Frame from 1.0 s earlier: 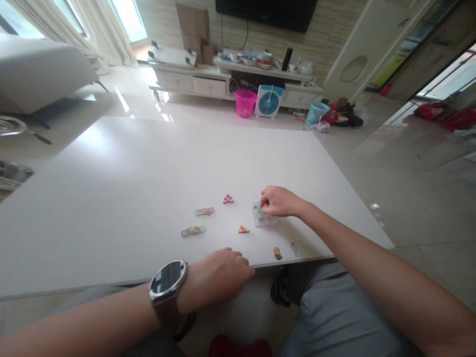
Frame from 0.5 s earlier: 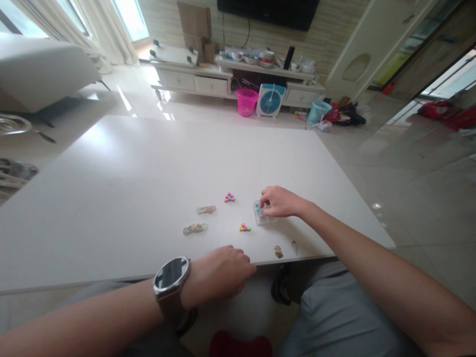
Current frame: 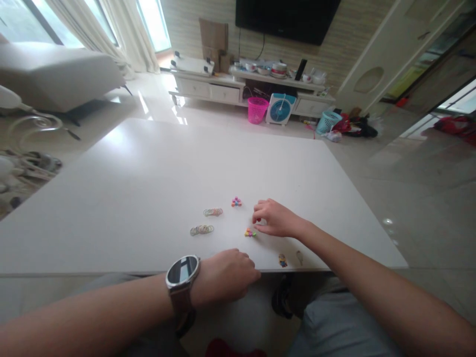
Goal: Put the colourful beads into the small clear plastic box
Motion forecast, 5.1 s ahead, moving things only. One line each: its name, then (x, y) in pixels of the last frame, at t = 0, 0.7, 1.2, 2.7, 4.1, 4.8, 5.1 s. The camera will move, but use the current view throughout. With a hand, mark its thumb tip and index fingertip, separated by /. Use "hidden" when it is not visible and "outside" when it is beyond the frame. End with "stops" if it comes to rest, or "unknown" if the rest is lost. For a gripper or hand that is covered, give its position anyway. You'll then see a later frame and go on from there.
pink bead: (249, 230) (254, 212) (267, 209) hidden hidden hidden hidden
green bead: (254, 235) (254, 235) (254, 235) (265, 211) stops
right hand: (256, 227)/(257, 227) (257, 214)/(259, 217) (267, 209)/(271, 213) (267, 211)/(268, 213) (272, 216)/(269, 218) (272, 218)/(268, 221) (272, 214)/(268, 217)

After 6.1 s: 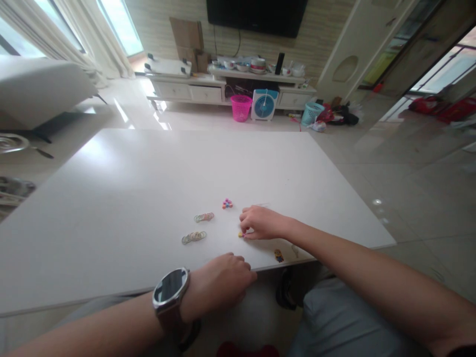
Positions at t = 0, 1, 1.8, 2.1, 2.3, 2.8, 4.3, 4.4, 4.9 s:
purple bead: (244, 234) (259, 206) (257, 207) (257, 207) (256, 208) (258, 211) hidden hidden hidden
right hand: (245, 237)/(250, 236) (261, 209)/(262, 210) (260, 209)/(261, 212) (261, 209)/(262, 211) (263, 210)/(263, 213) (262, 210)/(262, 211) (267, 228)/(250, 213) (267, 228)/(251, 213) (262, 231)/(244, 212)

